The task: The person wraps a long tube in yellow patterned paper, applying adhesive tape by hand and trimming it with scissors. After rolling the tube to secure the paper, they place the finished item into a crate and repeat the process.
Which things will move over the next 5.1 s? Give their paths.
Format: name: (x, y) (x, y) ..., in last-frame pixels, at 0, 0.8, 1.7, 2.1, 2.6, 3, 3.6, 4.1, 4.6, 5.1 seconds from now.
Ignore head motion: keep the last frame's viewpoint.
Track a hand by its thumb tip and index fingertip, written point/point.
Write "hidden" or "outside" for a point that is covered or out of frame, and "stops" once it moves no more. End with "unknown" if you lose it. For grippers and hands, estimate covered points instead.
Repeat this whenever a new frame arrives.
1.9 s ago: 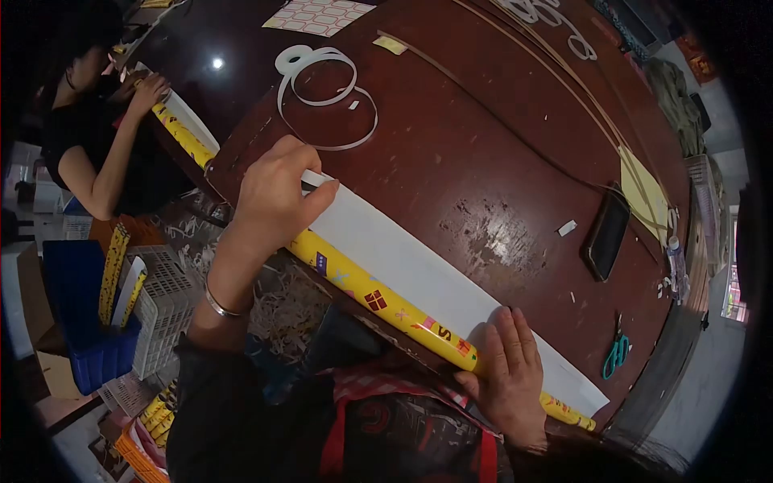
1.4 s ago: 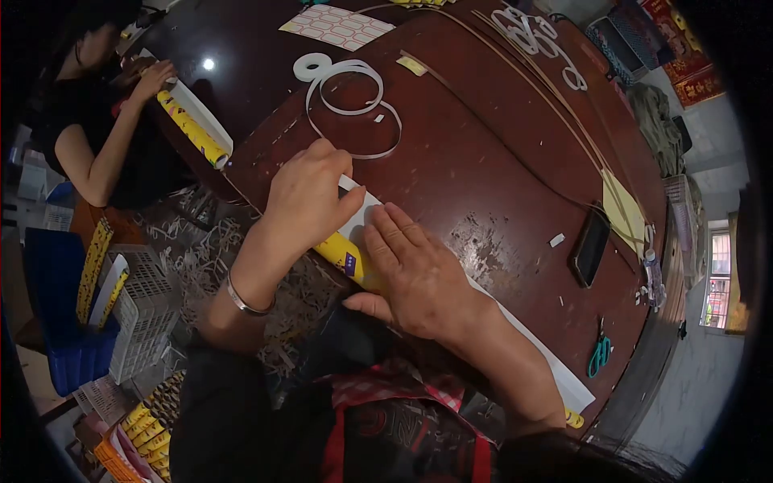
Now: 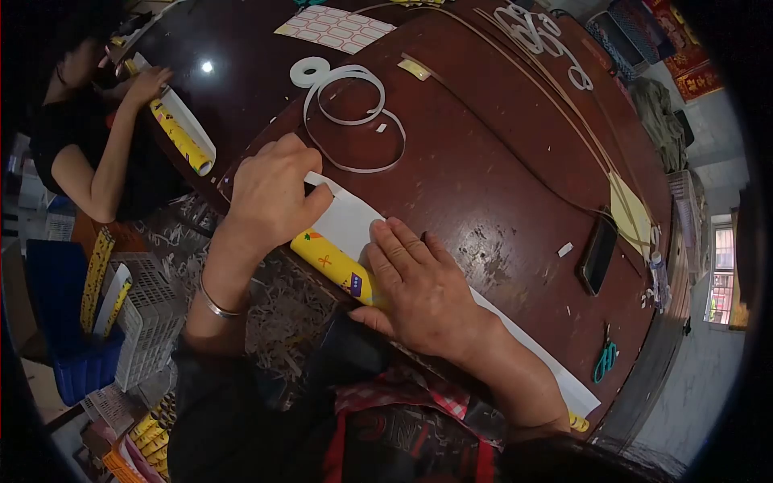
tube in yellow patterned paper: (365, 285) hidden (365, 286) (364, 284) (362, 282) (351, 263) (416, 307) (477, 332) (477, 333) (473, 346)
small white tape roll: (313, 179) (316, 178) (312, 177) (318, 178) (310, 174) (310, 171) (310, 171) (297, 153) (314, 174) (307, 176)
left hand: (317, 186)/(304, 173) (319, 186)/(306, 176) (322, 200)/(301, 178) (349, 205)/(306, 173) (326, 187)/(301, 171) (365, 293)/(380, 258) (367, 274)/(369, 262) (312, 156)/(288, 128) (324, 171)/(311, 164) (314, 171)/(301, 161)

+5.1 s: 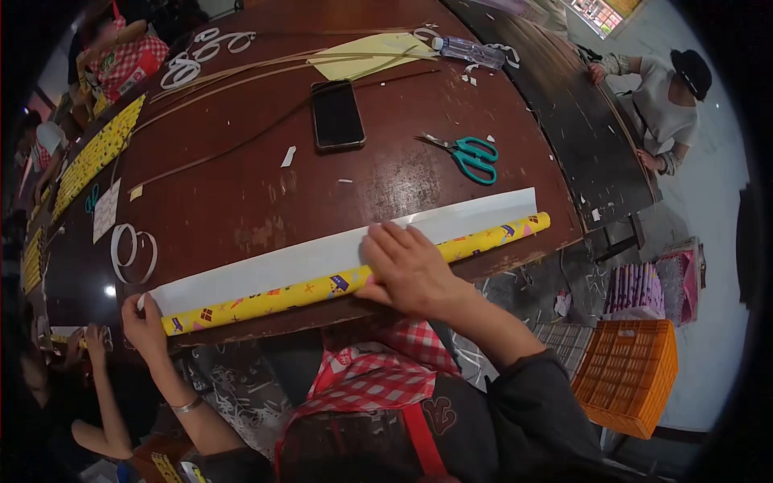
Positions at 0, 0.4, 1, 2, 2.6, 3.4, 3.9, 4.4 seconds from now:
tube in yellow patterned paper: (350, 280) (350, 286) (310, 288) (313, 282) stops
small white tape roll: (143, 302) (141, 304) (138, 307) (136, 306) (129, 313) stops
teal-handled scissors: (465, 155) (465, 155) (465, 155) (457, 147) (431, 129) (128, 248) (128, 258) (130, 267)
left hand: (144, 296)/(139, 297) (144, 299)/(137, 299) (144, 300)/(135, 298) (141, 302)/(126, 297) (136, 306)/(120, 304) stops
right hand: (357, 291)/(363, 245) (413, 273)/(421, 225) (422, 268)/(422, 227) (475, 165)/(475, 149) (450, 151)/(441, 121) (135, 231)/(109, 237) (129, 240)/(113, 244) (132, 251)/(119, 253)

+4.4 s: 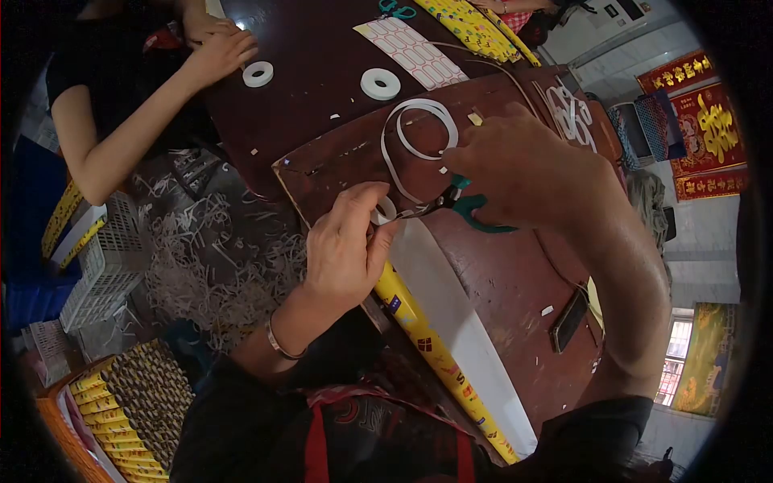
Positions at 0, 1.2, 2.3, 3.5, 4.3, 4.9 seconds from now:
tube in yellow patterned paper: (436, 353) (436, 353) (436, 353) (436, 356) (447, 373) (476, 411)
small white tape roll: (383, 211) (382, 211) (383, 208) (405, 217) (475, 259) (507, 280)
teal-handled scissors: (453, 202) (448, 204) (519, 278) (518, 303) stops
left hand: (393, 225)/(383, 187) (393, 225)/(381, 187) (391, 218)/(384, 185) (400, 200)/(398, 170) (548, 264)/(552, 244) (509, 453)/(516, 451)
right hand: (485, 214)/(465, 173) (475, 208)/(465, 182) (525, 294)/(537, 274) (489, 433)/(502, 430) (482, 424)/(491, 423) (496, 436)/(511, 419)

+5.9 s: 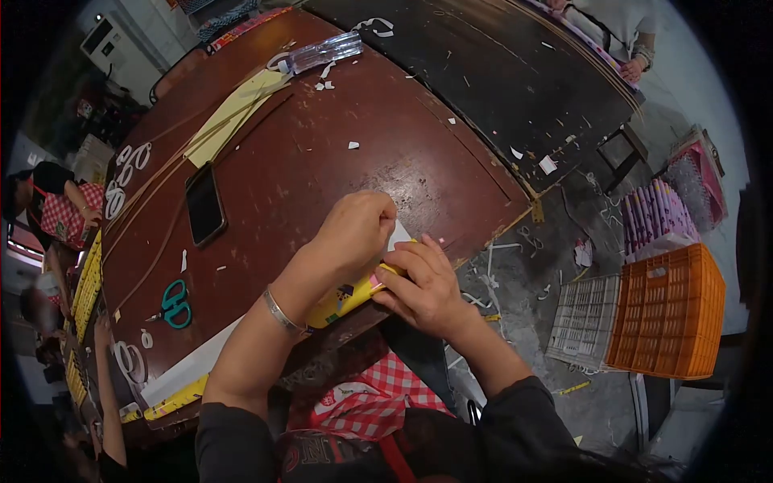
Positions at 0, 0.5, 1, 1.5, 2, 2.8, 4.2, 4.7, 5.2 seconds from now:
tube in yellow patterned paper: (324, 312) (325, 313) (325, 314) (324, 314) (330, 313) (324, 314) (271, 342) (227, 370) (243, 360)
white tape backing strip: hidden hidden hidden hidden hidden hidden (263, 295) (182, 367) (187, 370)
left hand: (389, 219)/(387, 218) (394, 217)/(385, 211) (390, 214)/(385, 211) (388, 214)/(384, 211) (394, 219)/(386, 219) (390, 215)/(379, 219) (215, 315)/(212, 320) (130, 396)/(132, 404) (131, 387)/(129, 388)

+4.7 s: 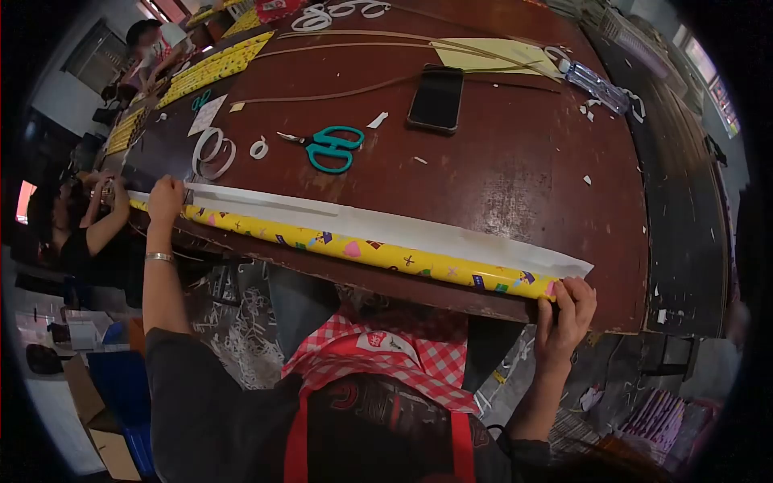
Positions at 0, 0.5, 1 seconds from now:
tube in yellow patterned paper: (344, 248) (371, 254) (347, 246)
left hand: (179, 182)/(174, 190) (186, 175)/(182, 174) (397, 275)/(414, 260)

